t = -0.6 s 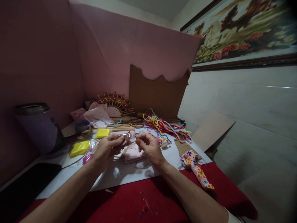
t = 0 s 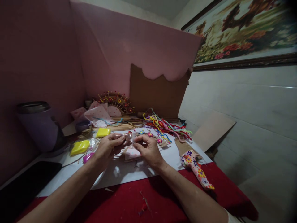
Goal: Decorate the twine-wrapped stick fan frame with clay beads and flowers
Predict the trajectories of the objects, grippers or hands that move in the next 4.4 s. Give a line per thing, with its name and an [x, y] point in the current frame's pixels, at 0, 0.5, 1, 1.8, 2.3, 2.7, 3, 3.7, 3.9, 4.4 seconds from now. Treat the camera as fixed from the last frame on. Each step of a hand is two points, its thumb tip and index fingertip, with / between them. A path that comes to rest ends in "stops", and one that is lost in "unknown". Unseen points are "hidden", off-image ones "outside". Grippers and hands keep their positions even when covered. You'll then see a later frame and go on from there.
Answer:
brown clay in clear plastic bag: [127, 138] [126, 137] [126, 136] [119, 133] [125, 131] [129, 134] [132, 135] [139, 136] [134, 144] [131, 150]
left hand: [128, 137]/[126, 139] [127, 136]/[125, 138] [126, 136]/[124, 136] [121, 131]/[120, 131] [125, 134]/[125, 128] [130, 138]/[130, 131] [127, 133]/[129, 132] [110, 123]/[111, 126] [122, 130]/[124, 130] [130, 140]/[131, 144]
right hand: [134, 143]/[134, 144] [139, 139]/[136, 138] [136, 141]/[131, 141] [146, 129]/[145, 139] [139, 135]/[138, 140] [139, 135]/[141, 140] [140, 135]/[142, 141] [151, 134]/[151, 138] [143, 139]/[144, 143] [137, 142]/[138, 146]

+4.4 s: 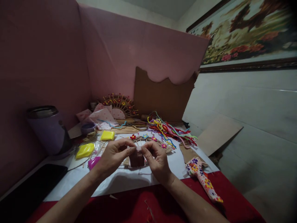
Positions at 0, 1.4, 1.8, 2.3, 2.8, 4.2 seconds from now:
brown clay in clear plastic bag: [136, 157] [135, 159] [133, 160] [129, 151] [103, 133] [107, 135]
left hand: [136, 147]/[137, 151] [135, 147]/[134, 151] [136, 150]/[135, 155] [127, 141]/[128, 146] [106, 130]/[100, 123] [136, 145]/[136, 145]
right hand: [143, 149]/[143, 152] [141, 149]/[142, 151] [139, 151]/[139, 156] [143, 145]/[142, 148] [144, 142]/[144, 143] [138, 157]/[135, 157]

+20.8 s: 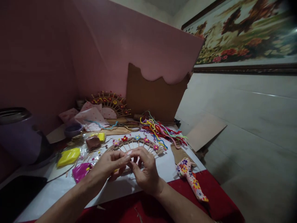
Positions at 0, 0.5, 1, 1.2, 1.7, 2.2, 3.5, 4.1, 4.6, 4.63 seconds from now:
twine-wrapped stick fan frame: [133, 147] [133, 147] [133, 147] [133, 147] [133, 147] [135, 154] stops
small brown clay bead: [130, 159] [140, 152] [164, 148] [163, 150] [163, 149] hidden hidden hidden hidden hidden
right hand: [129, 162]/[128, 160] [141, 153]/[142, 153] [165, 150]/[164, 148] [165, 151]/[163, 150] [164, 150]/[164, 149] [165, 146]/[168, 150] [161, 145]/[162, 146] [162, 143]/[163, 145] [167, 142]/[167, 146] [167, 142]/[168, 146]

